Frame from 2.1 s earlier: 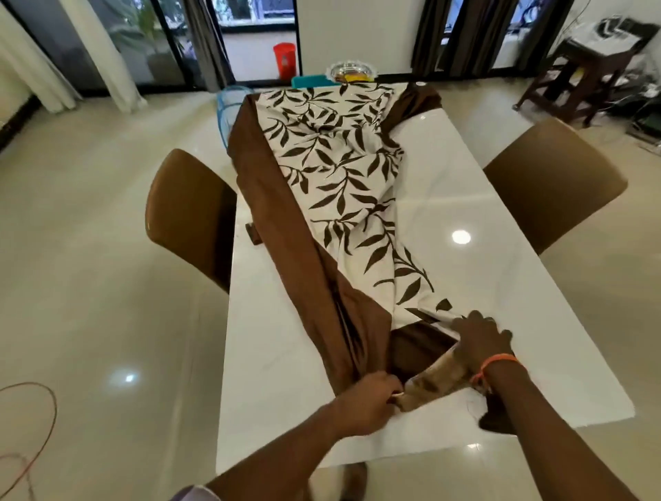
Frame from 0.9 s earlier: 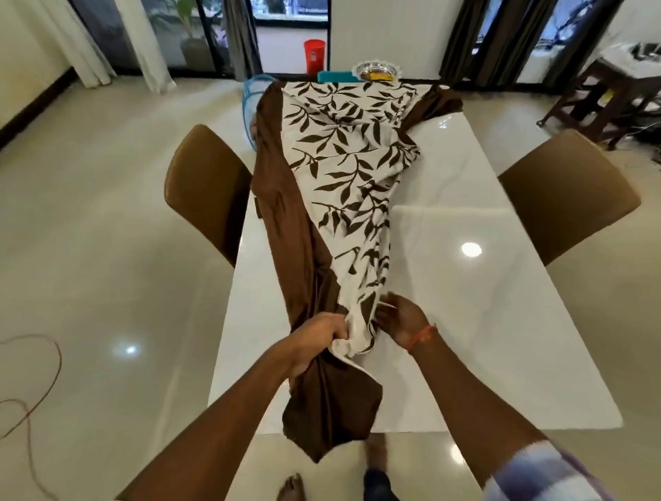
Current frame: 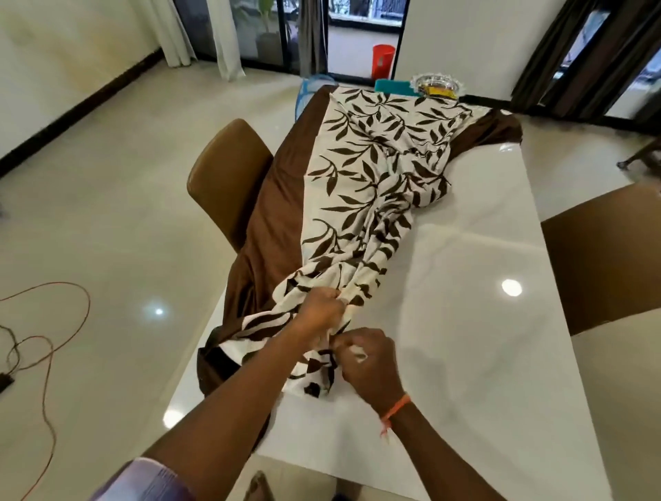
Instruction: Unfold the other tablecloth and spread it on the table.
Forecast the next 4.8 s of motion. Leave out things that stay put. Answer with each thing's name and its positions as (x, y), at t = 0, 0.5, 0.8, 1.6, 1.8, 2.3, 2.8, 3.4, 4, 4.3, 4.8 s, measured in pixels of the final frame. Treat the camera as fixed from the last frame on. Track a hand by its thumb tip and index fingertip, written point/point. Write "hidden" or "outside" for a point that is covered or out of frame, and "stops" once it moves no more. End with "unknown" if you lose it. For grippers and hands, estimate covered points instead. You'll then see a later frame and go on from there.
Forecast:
brown and white leaf-print tablecloth: (351, 207) (358, 220) (368, 228) (392, 306) (404, 302) (515, 345) (520, 329) (481, 291) (477, 280) (463, 277) (400, 257)
left hand: (348, 301)/(349, 310) (347, 305)/(356, 311) (327, 327)/(334, 315) outside outside outside outside (517, 485)/(490, 438) (512, 500)/(445, 428) (481, 488)/(403, 408) (328, 416)/(310, 371)
right hand: (339, 342)/(336, 346) (391, 293)/(382, 300) (455, 317)/(440, 325) outside/(552, 428) (551, 447)/(546, 446) outside outside outside outside/(525, 459) (496, 481)/(513, 430) (372, 413)/(384, 387)

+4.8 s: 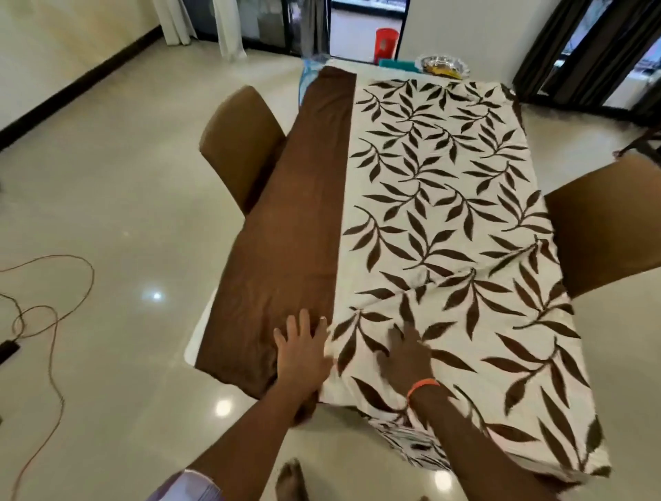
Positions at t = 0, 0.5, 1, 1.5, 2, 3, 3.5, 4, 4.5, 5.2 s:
brown and white leaf-print tablecloth: (408, 207) (350, 186) (327, 147) (294, 117) (343, 99) (378, 51) (388, 44) (389, 41) (389, 50) (386, 46)
left hand: (338, 353)/(320, 315) (216, 316)/(206, 293) (203, 262)/(221, 243) (187, 142)/(204, 139) (265, 69)/(273, 69) (342, 60)/(340, 65) (350, 54)/(346, 57) (356, 57)/(355, 60) (347, 64)/(348, 67) (356, 62)/(351, 73)
right hand: (379, 351)/(389, 331) (221, 329)/(237, 303) (227, 251)/(245, 248) (237, 214)/(254, 218) (288, 162)/(301, 166) (347, 59)/(355, 75) (354, 50)/(356, 61) (359, 38)/(358, 45) (344, 57)/(347, 65) (343, 59)/(347, 67)

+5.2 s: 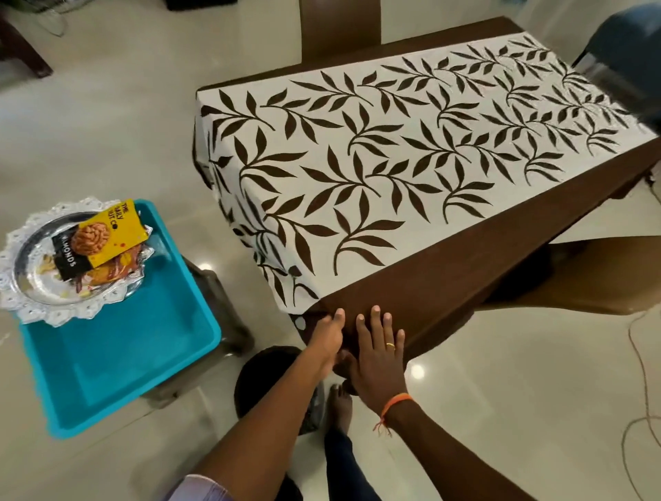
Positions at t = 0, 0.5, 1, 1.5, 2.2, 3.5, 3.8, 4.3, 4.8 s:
brown and white leaf-print tablecloth: (434, 155) (433, 145) (443, 134) (482, 127) (552, 132) (642, 116) (607, 94) (605, 81) (624, 44)
left hand: (340, 309)/(346, 316) (325, 314)/(329, 328) (362, 317)/(347, 281) (378, 355)/(357, 335) (410, 366)/(390, 332) outside outside/(648, 126) (624, 113)/(601, 109) (618, 93)/(602, 93)
right hand: (345, 347)/(360, 316) (328, 371)/(347, 328) (370, 328)/(390, 301) (433, 299)/(448, 272) (482, 329)/(476, 282) outside outside (638, 82)/(627, 78) (599, 42)/(583, 42)

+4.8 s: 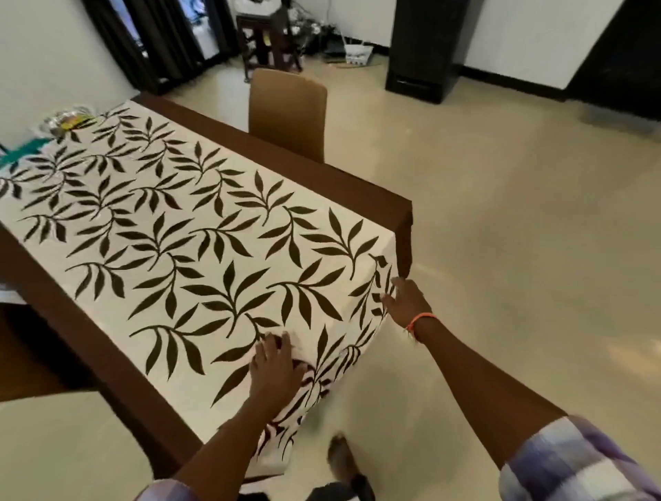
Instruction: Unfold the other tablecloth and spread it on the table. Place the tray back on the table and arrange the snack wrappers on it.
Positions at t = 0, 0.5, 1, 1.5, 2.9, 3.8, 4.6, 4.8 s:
brown and white leaf-print tablecloth: (176, 227) (211, 214) (236, 202) (221, 203) (181, 194) stops
left hand: (305, 362)/(284, 331) (334, 336)/(304, 315) (357, 324)/(318, 303) (358, 327)/(303, 335) outside outside outside outside
right hand: (381, 293)/(391, 283) (372, 234)/(377, 214) (389, 227)/(389, 210) (371, 267)/(368, 252) outside outside outside outside

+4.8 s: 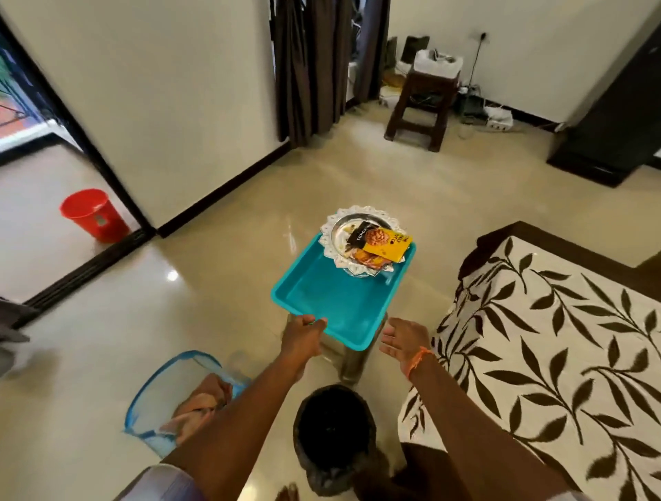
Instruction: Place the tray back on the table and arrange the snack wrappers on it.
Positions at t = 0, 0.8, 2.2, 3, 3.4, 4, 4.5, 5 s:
ornate silver tray: (362, 241) (363, 239) (573, 310) outside outside outside outside outside
yellow and black almond pouch: (380, 242) (380, 242) (380, 242) (380, 242) (380, 242) outside outside outside
left hand: (327, 320)/(320, 324) (352, 260)/(336, 262) (538, 368)/(517, 326) outside outside outside outside outside
right hand: (387, 321)/(384, 327) (399, 259)/(395, 256) outside/(656, 374) outside outside outside outside outside

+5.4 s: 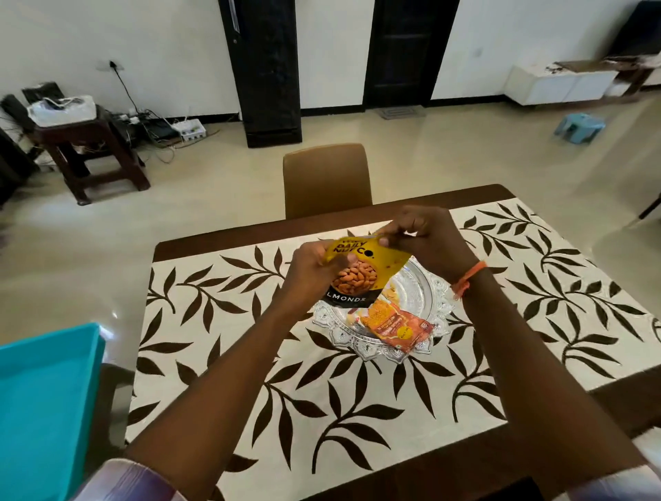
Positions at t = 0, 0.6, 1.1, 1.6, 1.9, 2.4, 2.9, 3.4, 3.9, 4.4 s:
yellow and black almond pouch: (359, 272) (333, 295) (324, 310) (314, 283) (305, 324) (275, 310) (279, 308) (287, 299) (328, 269) (354, 279)
orange snack packet: (395, 324) (395, 324) (396, 320) (372, 283) (329, 273) (281, 262) (288, 258) (296, 245) (328, 211) (344, 233)
small pile of yellow snack crumbs: (391, 292) (391, 292) (391, 292) (391, 292) (391, 292) (356, 288) (360, 296) (352, 320) (367, 322) (364, 322)
left hand: (354, 254)/(355, 255) (332, 249)/(328, 264) (322, 266)/(324, 276) (308, 242)/(312, 254) (325, 246)/(326, 252) (281, 245)/(275, 242) (286, 242)/(281, 239) (293, 231)/(287, 227) (324, 202)/(319, 200) (341, 225)/(337, 225)
right hand: (380, 241)/(381, 234) (385, 282)/(403, 272) (410, 318)/(417, 316) (372, 261)/(370, 256) (323, 238)/(329, 229) (362, 286)/(384, 271) (335, 305)/(329, 287) (336, 291)/(346, 273) (374, 307)/(366, 295) (378, 318)/(369, 310)

